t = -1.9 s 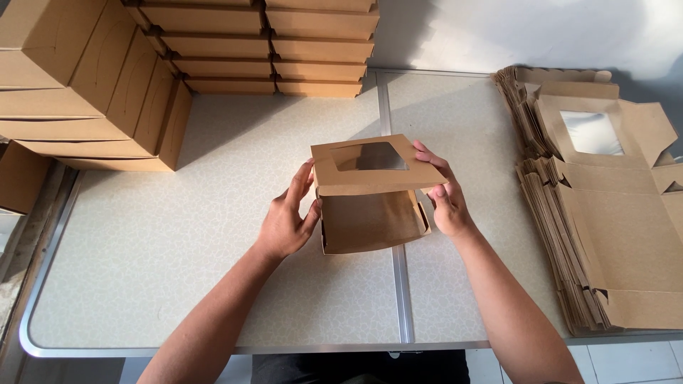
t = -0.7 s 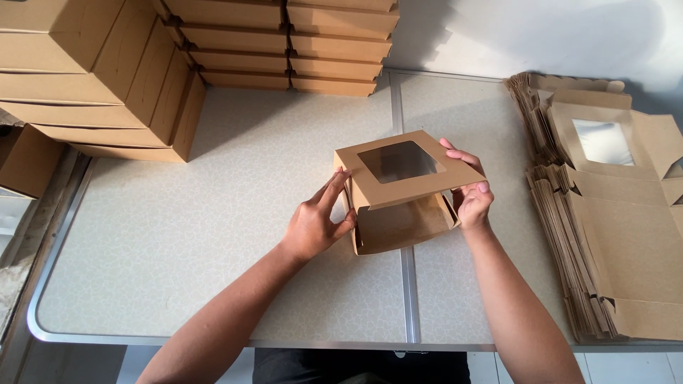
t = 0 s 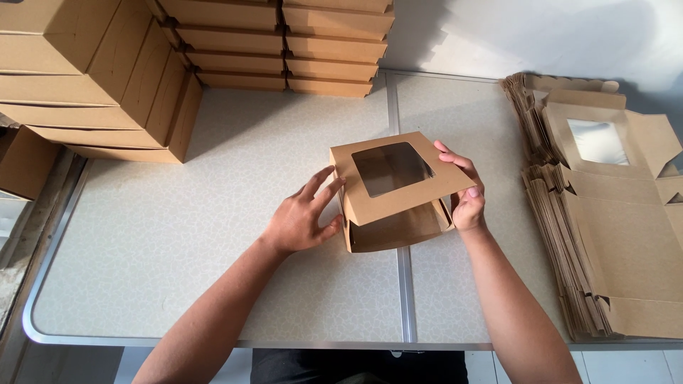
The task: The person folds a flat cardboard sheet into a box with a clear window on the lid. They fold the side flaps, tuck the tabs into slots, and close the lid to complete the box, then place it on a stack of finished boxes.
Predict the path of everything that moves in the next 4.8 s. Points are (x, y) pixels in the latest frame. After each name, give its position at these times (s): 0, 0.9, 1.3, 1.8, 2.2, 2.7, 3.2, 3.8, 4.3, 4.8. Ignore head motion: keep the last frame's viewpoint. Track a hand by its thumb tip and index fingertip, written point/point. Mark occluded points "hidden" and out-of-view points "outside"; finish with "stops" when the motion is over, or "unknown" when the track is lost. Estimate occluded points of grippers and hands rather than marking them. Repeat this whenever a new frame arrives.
brown cardboard box with clear window lid: (398, 190) (390, 186) (380, 181) (361, 166) (359, 163) (357, 162) (356, 162) (356, 156) stops
left hand: (338, 219)/(345, 179) (351, 241)/(349, 184) (348, 231)/(346, 173) (329, 210)/(328, 164) (327, 206)/(323, 164) (313, 195)/(319, 170) (303, 189)/(312, 169) (310, 190)/(315, 167) (311, 191)/(315, 169) (317, 193)/(320, 172)
right hand: (473, 189)/(441, 159) (462, 194)/(434, 161) (445, 200)/(427, 163) (408, 197)/(415, 179) (402, 200)/(407, 186) (398, 208)/(402, 183) (382, 220)/(384, 180) (388, 206)/(395, 206) (391, 204)/(398, 206) (389, 205)/(386, 202)

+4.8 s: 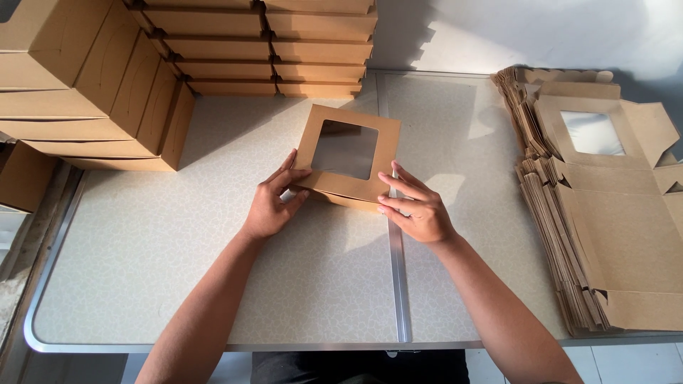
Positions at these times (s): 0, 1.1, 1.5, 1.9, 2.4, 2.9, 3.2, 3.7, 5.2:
brown cardboard box with clear window lid: (347, 157) (338, 173) (345, 182) (344, 187) (333, 185) (322, 176) (301, 163) (313, 162) (152, 61)
left hand: (307, 196)/(309, 175) (296, 182)/(265, 140) (303, 197)/(267, 150) (303, 200)/(279, 155) (281, 183)/(261, 146) (262, 170)/(262, 141) (249, 159)/(262, 143) (262, 162)/(274, 148) (227, 168)/(260, 144)
right hand: (379, 205)/(376, 202) (382, 212)/(408, 165) (404, 194)/(418, 161) (406, 182)/(392, 163) (385, 195)/(397, 151) (375, 196)/(398, 139) (349, 217)/(366, 145) (314, 250)/(316, 186) (218, 162)/(236, 102)

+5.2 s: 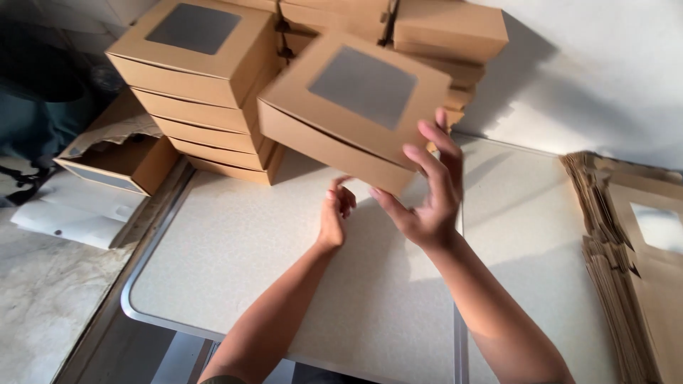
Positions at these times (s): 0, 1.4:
brown cardboard box with clear window lid: (354, 107) (176, 17)
left hand: (327, 190)/(351, 176) (355, 207)/(347, 219)
right hand: (371, 186)/(408, 146) (215, 83)/(209, 31)

